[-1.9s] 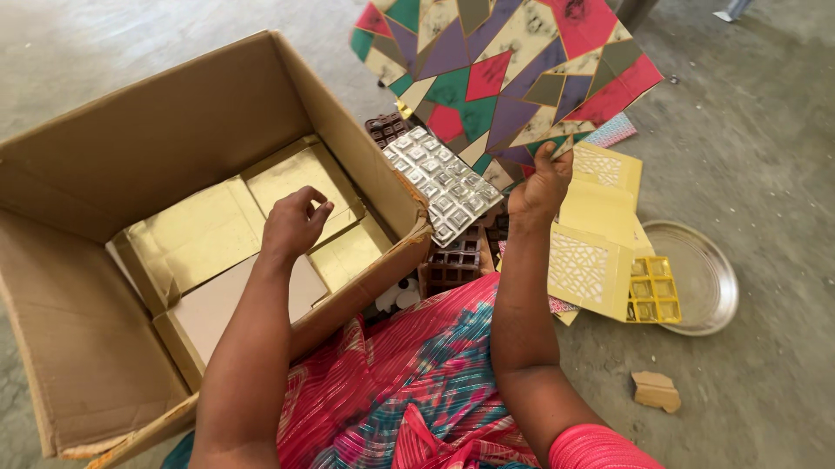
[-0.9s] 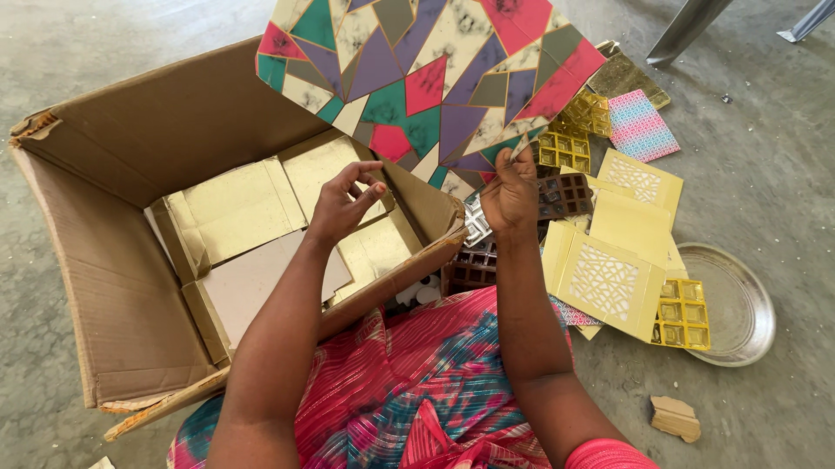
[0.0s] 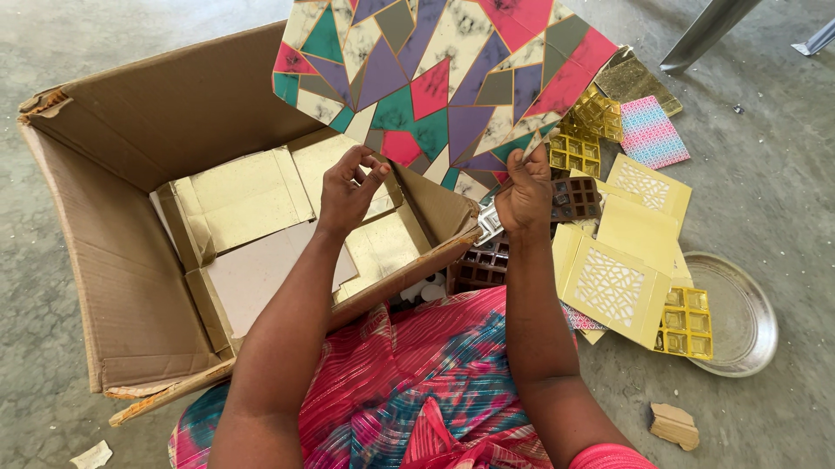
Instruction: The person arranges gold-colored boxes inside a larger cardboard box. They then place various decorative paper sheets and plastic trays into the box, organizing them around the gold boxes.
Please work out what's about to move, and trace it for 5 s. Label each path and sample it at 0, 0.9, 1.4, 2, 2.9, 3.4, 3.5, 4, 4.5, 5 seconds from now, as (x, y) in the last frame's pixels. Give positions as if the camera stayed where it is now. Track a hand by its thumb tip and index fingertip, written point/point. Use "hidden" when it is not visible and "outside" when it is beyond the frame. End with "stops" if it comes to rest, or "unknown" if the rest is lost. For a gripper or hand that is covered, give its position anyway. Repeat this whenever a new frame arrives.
multicolored geometric-patterned board: (441, 76) (443, 76) (303, 182) (317, 189) (304, 128) (226, 192) (230, 207) (218, 237) (211, 221) (229, 242)
large open cardboard box: (250, 219) (250, 219) (250, 219) (250, 219) (275, 235) (294, 233) (299, 236) (287, 234) (289, 211) (289, 211)
left hand: (389, 167)/(380, 160) (379, 163)/(374, 152) (275, 148)/(325, 121) (303, 150)/(309, 122) (269, 172)/(238, 165) (119, 212)/(79, 190) (121, 226)/(97, 201) (189, 215)/(195, 208) (192, 212)/(207, 205) (209, 201)/(220, 179)
right hand: (516, 151)/(518, 131) (513, 154)/(519, 132) (439, 216)/(446, 197) (424, 216)/(428, 187) (362, 335)/(369, 301) (385, 338)/(391, 307) (392, 342)/(400, 311) (374, 341)/(381, 306) (276, 183)/(253, 143) (258, 177)/(255, 170)

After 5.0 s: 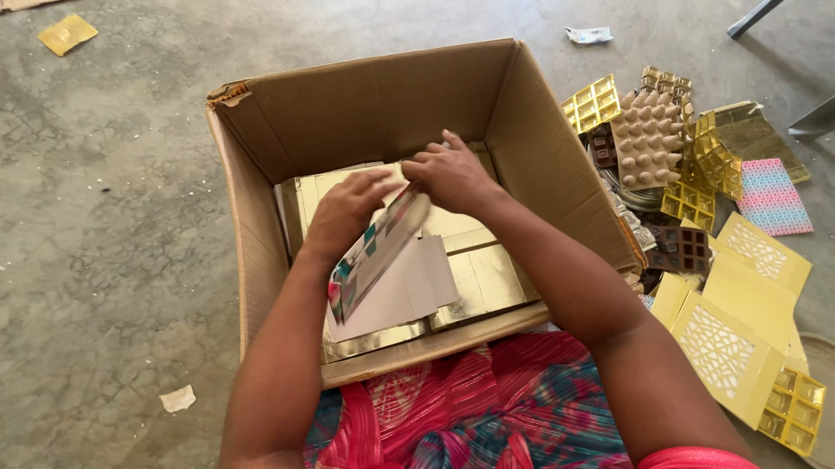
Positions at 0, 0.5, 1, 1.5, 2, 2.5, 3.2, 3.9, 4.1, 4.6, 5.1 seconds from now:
multicolored geometric-patterned board: (381, 241) (419, 160) (423, 172) (416, 196) (402, 181) (381, 119) (354, 154) (346, 145) (348, 146) (344, 143) (334, 141)
left hand: (379, 202)/(394, 184) (324, 183)/(321, 168) (376, 209)/(365, 182) (416, 269)/(419, 202) (351, 211)/(347, 179) (374, 278)/(372, 270) (356, 284)/(359, 269) (362, 277)/(364, 265) (361, 275)/(362, 266) (365, 266)/(363, 260) (372, 263)/(356, 248)
right hand: (415, 186)/(414, 180) (472, 140)/(469, 142) (458, 162)/(458, 147) (448, 156)/(438, 158) (423, 171)/(427, 164) (338, 119)/(337, 114) (313, 151)/(297, 143) (357, 113)/(353, 109) (360, 114)/(355, 111) (366, 117)/(359, 106) (442, 155)/(432, 131)

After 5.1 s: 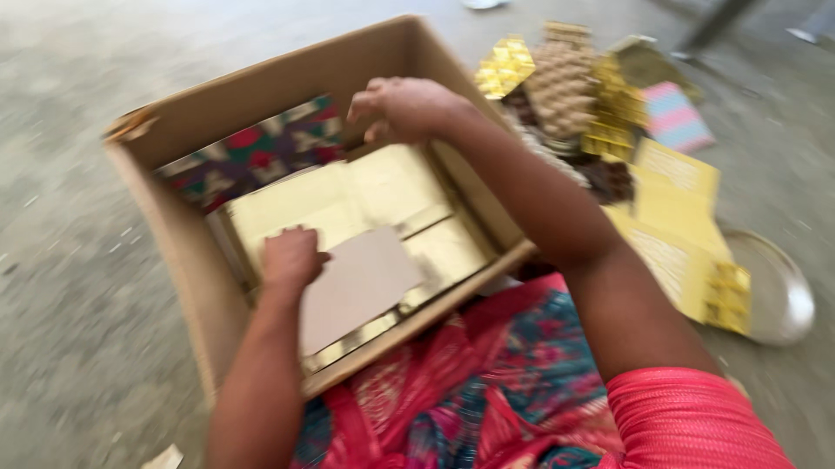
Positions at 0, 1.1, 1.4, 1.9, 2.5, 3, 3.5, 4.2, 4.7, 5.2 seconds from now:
left hand: (330, 261)/(310, 250) (584, 215)/(588, 200) (583, 214)/(587, 201) (577, 214)/(582, 200) (576, 215)/(585, 201) (574, 216)/(581, 202) (574, 217)/(581, 203) (573, 217)/(580, 204) (572, 217)/(582, 205) (570, 215)/(574, 208)
right hand: (374, 138)/(359, 116) (619, 157)/(621, 154) (649, 156)/(651, 152) (652, 164)/(654, 160) (581, 164)/(582, 162) (565, 168)/(563, 166) (556, 172)/(555, 170) (552, 175)/(550, 173) (550, 181)/(548, 179) (654, 254)/(692, 252)

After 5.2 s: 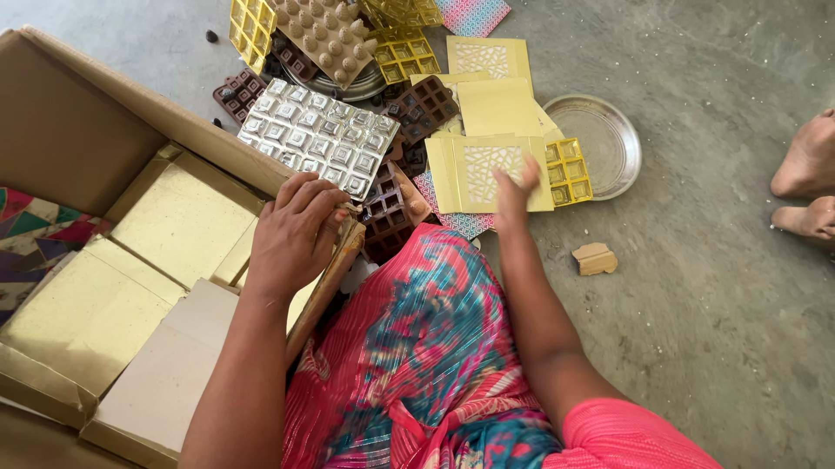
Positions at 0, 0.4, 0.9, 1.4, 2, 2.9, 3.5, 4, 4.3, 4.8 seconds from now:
pink and blue patterned card: (457, 219) (457, 219) (460, 212) (455, 204) (382, 171) (348, 166) (347, 168) (329, 179) (346, 173) (346, 158)
pink and blue patterned card: (472, 12) (472, 12) (472, 12) (472, 12) (472, 12) (472, 12) (472, 12) outside (492, 22) (477, 52)
left hand: (341, 212)/(344, 199) (338, 215)/(343, 199) (335, 215)/(342, 198) (341, 211)/(342, 202) (348, 219)/(338, 157) (325, 244)/(314, 194) (328, 238)/(321, 204) (334, 249)/(324, 210) (337, 268)/(331, 223) (335, 219)/(328, 185)
right hand: (495, 168)/(529, 149) (494, 201)/(484, 206) (473, 219)/(488, 227) (483, 199)/(514, 178) (414, 210)/(416, 181) (484, 97)/(489, 94) (459, 32)/(475, 15) (462, 25)/(463, 25) (469, 44)/(471, 47) (478, 99)/(474, 93)

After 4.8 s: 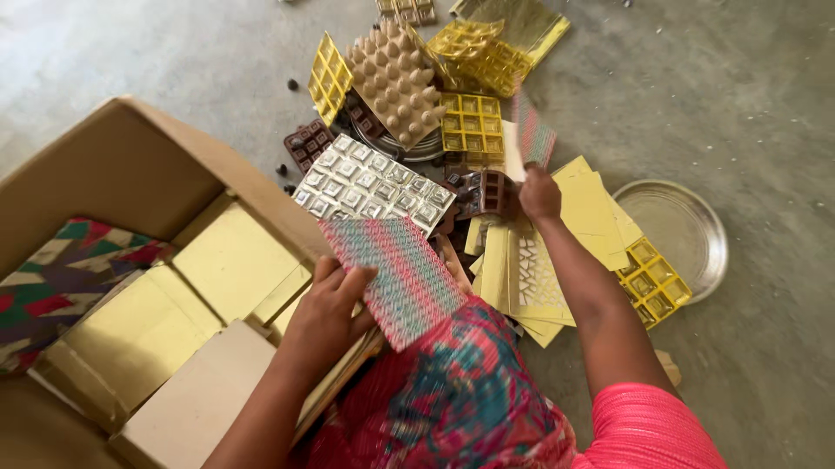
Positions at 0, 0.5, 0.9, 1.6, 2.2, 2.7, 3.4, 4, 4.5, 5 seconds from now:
pink and blue patterned card: (391, 276) (406, 282) (209, 302) (88, 409) (75, 382) (118, 336) (92, 426) (73, 442) (71, 418) (62, 412)
pink and blue patterned card: (532, 130) (547, 176) (511, 275) outside (53, 287) (128, 297) (134, 251) (174, 213) (190, 205) (190, 199)
left hand: (375, 307)/(372, 273) (373, 300)/(374, 277) (158, 351)/(139, 330) (75, 404)/(51, 399) (47, 397)/(7, 353) (112, 370)/(108, 339) (89, 395)/(96, 385) (74, 408)/(80, 400) (73, 400)/(78, 389) (58, 398)/(65, 383)
right hand: (530, 175)/(526, 168) (568, 216)/(573, 212) (575, 274)/(570, 276) (168, 219)/(141, 207) (140, 224)/(124, 232) (154, 305)/(145, 311) (153, 227)/(138, 235) (168, 210)/(159, 206) (194, 225)/(162, 199) (193, 212)/(149, 199)

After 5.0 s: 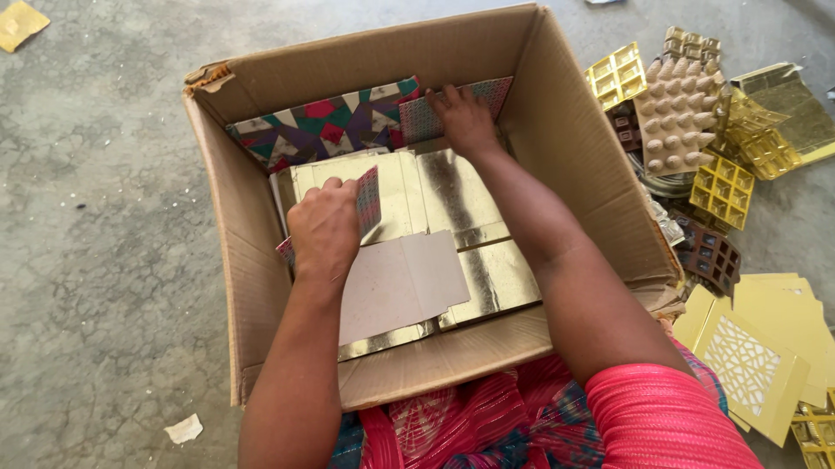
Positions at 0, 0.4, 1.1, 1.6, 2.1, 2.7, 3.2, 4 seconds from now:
pink and blue patterned card: (337, 215) (337, 211) (335, 181) (303, 137) (318, 154) (313, 156) (317, 157) (314, 146)
left hand: (343, 204)/(349, 195) (341, 200)/(347, 194) (324, 184)/(329, 172) (350, 237)/(344, 218) (376, 278)/(378, 266) (379, 283)/(385, 270) stops
right hand: (450, 121)/(429, 91) (445, 130)/(428, 90) (373, 186)/(362, 179) (353, 119)/(346, 111) (338, 138)/(321, 121) (335, 144)/(320, 130) (339, 155)/(333, 152) (361, 149)/(330, 130)

